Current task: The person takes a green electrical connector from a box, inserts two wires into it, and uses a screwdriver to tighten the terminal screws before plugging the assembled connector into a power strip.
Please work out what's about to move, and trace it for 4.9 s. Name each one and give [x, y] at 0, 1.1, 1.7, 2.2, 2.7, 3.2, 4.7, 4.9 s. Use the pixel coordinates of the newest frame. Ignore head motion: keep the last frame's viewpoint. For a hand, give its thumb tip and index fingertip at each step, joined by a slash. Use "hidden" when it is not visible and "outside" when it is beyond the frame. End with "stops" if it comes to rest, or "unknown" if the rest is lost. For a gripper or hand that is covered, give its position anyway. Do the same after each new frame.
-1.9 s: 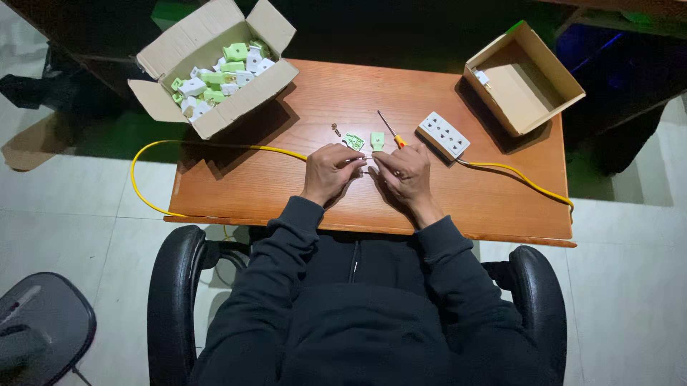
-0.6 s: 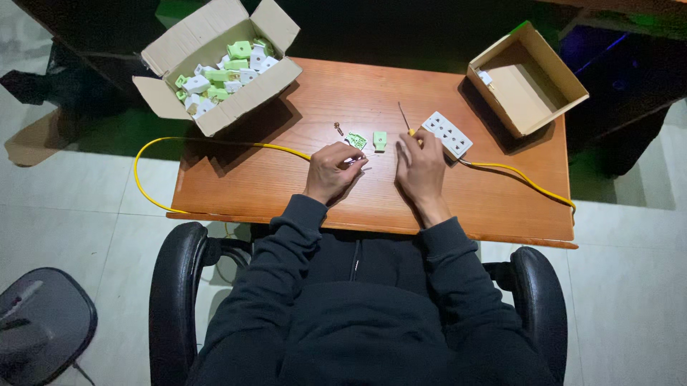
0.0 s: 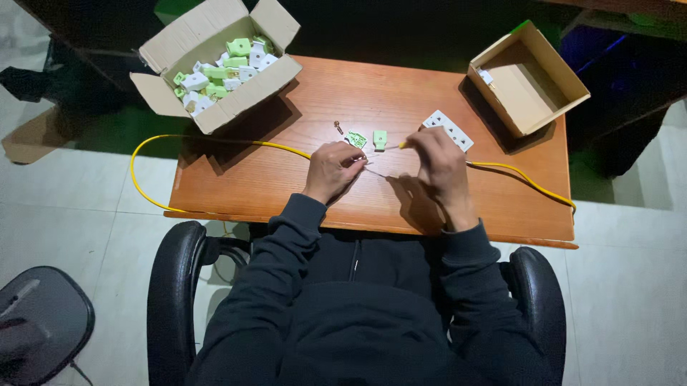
yellow-handled screwdriver: [401, 146] [367, 148] stops
right hand: [415, 140]/[407, 143] [375, 139]/[377, 136] [366, 141]/[371, 133] [372, 139]/[382, 129] [367, 141]/[375, 129] [365, 143]/[377, 131] [366, 142]/[368, 134] [370, 142]/[374, 134]

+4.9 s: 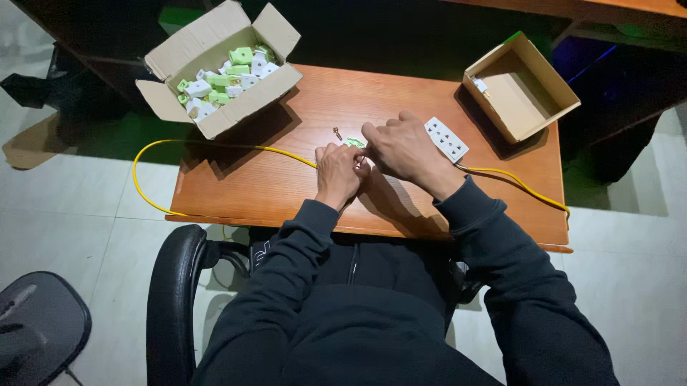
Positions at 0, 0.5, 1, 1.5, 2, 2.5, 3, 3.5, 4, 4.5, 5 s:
yellow-handled screwdriver: [365, 154] [365, 155] [363, 156] [367, 156] [383, 152] [400, 151] [382, 135] hidden hidden hidden [390, 140]
brass plug pin: hidden hidden hidden hidden [360, 167] [363, 168] [363, 163] [339, 146] [341, 145] [342, 145] [345, 140]
brass plug pin: [337, 133] [337, 133] [337, 133] [337, 133] [337, 133] [337, 133] [337, 133] [337, 133] [340, 141] [354, 141] [367, 165]
left hand: [366, 163]/[358, 165] [364, 164]/[357, 164] [366, 164]/[358, 165] [367, 166]/[365, 165] [374, 170]/[359, 157] [355, 176]/[352, 165] [351, 173]/[350, 167] [340, 159]/[344, 153] [346, 160]/[347, 155] [344, 158]/[341, 159] [348, 154]/[345, 153]
right hand: [369, 147]/[373, 139] [370, 146]/[375, 139] [369, 149]/[375, 139] [371, 155]/[383, 149] [378, 152]/[399, 151] [407, 159]/[425, 159] [384, 158]/[390, 151] [351, 142]/[346, 132] [343, 138]/[344, 139] [359, 142]/[363, 138] [374, 169]/[370, 165]

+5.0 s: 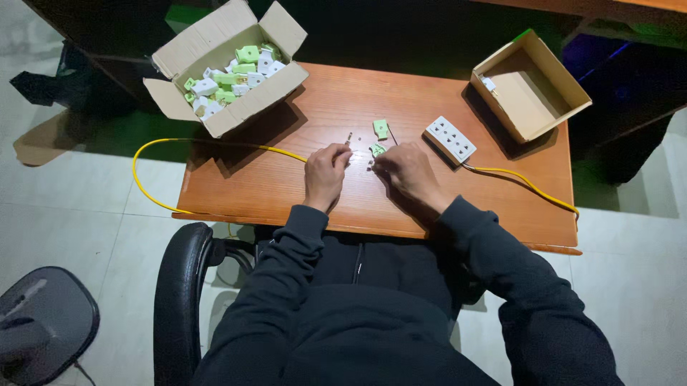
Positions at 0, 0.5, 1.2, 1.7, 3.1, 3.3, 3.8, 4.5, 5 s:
yellow-handled screwdriver: [394, 139] [394, 139] [394, 139] [394, 139] [394, 139] [391, 131] [405, 133] [371, 161] [370, 163]
brass plug pin: [349, 139] [363, 151] stops
left hand: [352, 153]/[349, 152] [360, 164]/[358, 163] [362, 167]/[360, 165] [363, 171]/[361, 167] stops
right hand: [379, 168]/[375, 164] [373, 170]/[370, 169] [370, 167]/[370, 168] [368, 167]/[368, 167] [370, 168]/[369, 166] [387, 151]/[385, 142] [414, 136]/[411, 129] [384, 152]/[384, 156] [377, 154]/[383, 159]

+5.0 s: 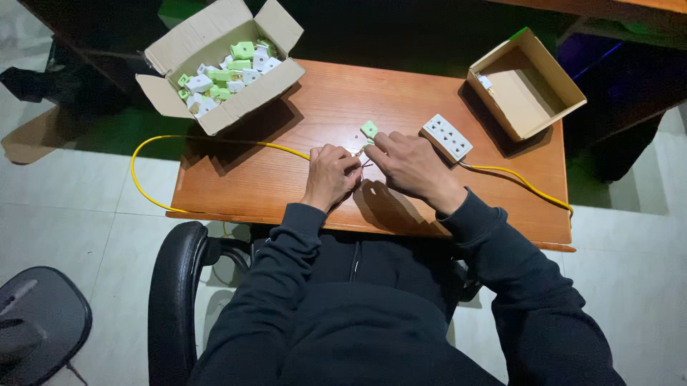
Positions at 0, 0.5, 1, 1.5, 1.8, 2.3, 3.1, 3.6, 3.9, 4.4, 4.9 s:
right hand: [375, 153]/[381, 157] [375, 155]/[382, 152] [365, 153]/[385, 147] [368, 151]/[374, 146] [372, 153]/[372, 149] [371, 156]/[379, 148] [371, 155]/[379, 144] [371, 152]/[378, 146] [365, 156]/[370, 149] stops

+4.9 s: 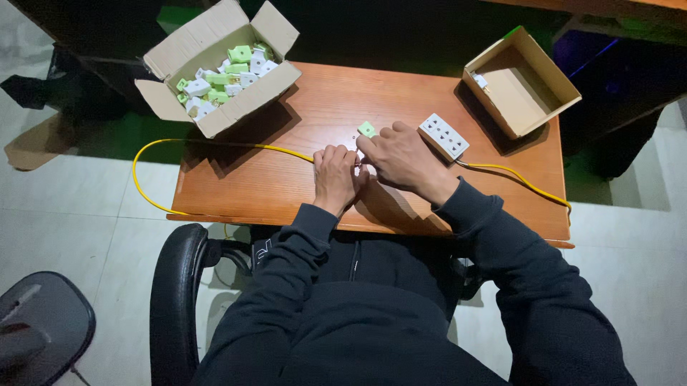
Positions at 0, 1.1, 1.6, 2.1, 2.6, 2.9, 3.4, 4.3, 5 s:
yellow-handled screwdriver: [364, 160] [365, 159] [366, 161] [361, 160] [410, 143] [406, 146] [390, 137] stops
green plug base half: [368, 148] [368, 148] [368, 148] [368, 148] [368, 148] [368, 148] [368, 148] [372, 147] [357, 161]
brass plug pin: hidden [356, 148] [354, 146] [354, 147] [356, 149] [357, 148] [361, 159] [366, 161] [352, 153]
brass plug pin: hidden hidden hidden hidden [361, 162] [361, 165] [364, 172] [363, 172] [343, 181]
left hand: [364, 168]/[354, 168] [363, 169]/[355, 166] [362, 170]/[354, 165] [362, 167]/[353, 165] [359, 173]/[356, 165] [355, 168]/[358, 161] [361, 171]/[362, 168] [357, 168]/[359, 162] [342, 160]/[344, 156]
right hand: [364, 158]/[372, 149] [364, 156]/[381, 149] [376, 162]/[387, 156] [366, 154]/[373, 148] [417, 146]/[428, 141] [413, 161]/[419, 156] [374, 172]/[377, 169] [377, 158]/[380, 151] [356, 173]/[356, 168]

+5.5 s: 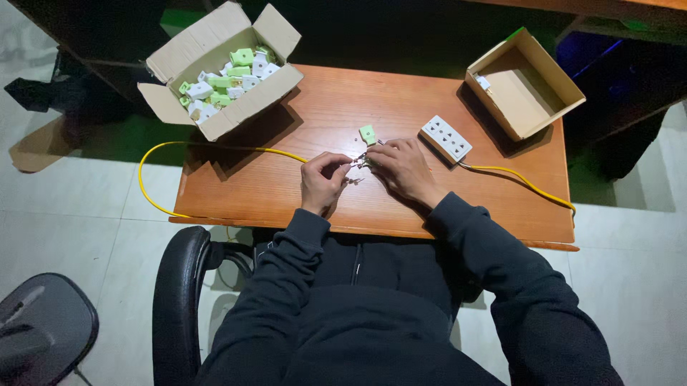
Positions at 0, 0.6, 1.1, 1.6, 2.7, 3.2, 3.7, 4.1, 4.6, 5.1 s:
yellow cable: [264, 149] [277, 146] stops
brass plug pin: [360, 158] [378, 156] hidden hidden hidden hidden hidden hidden hidden hidden
brass plug pin: [352, 180] [377, 166] hidden hidden hidden hidden hidden hidden hidden hidden
left hand: [350, 165]/[353, 161] [369, 160]/[371, 156] [375, 163]/[375, 153] [376, 170]/[376, 158] stops
right hand: [371, 169]/[367, 157] [382, 168]/[382, 151] [388, 159]/[383, 156] [392, 158]/[392, 160] [388, 162]/[387, 162] [388, 161]/[394, 164] [388, 164]/[390, 169] [387, 168]/[390, 172] [378, 135]/[366, 126] [375, 138]/[364, 141]

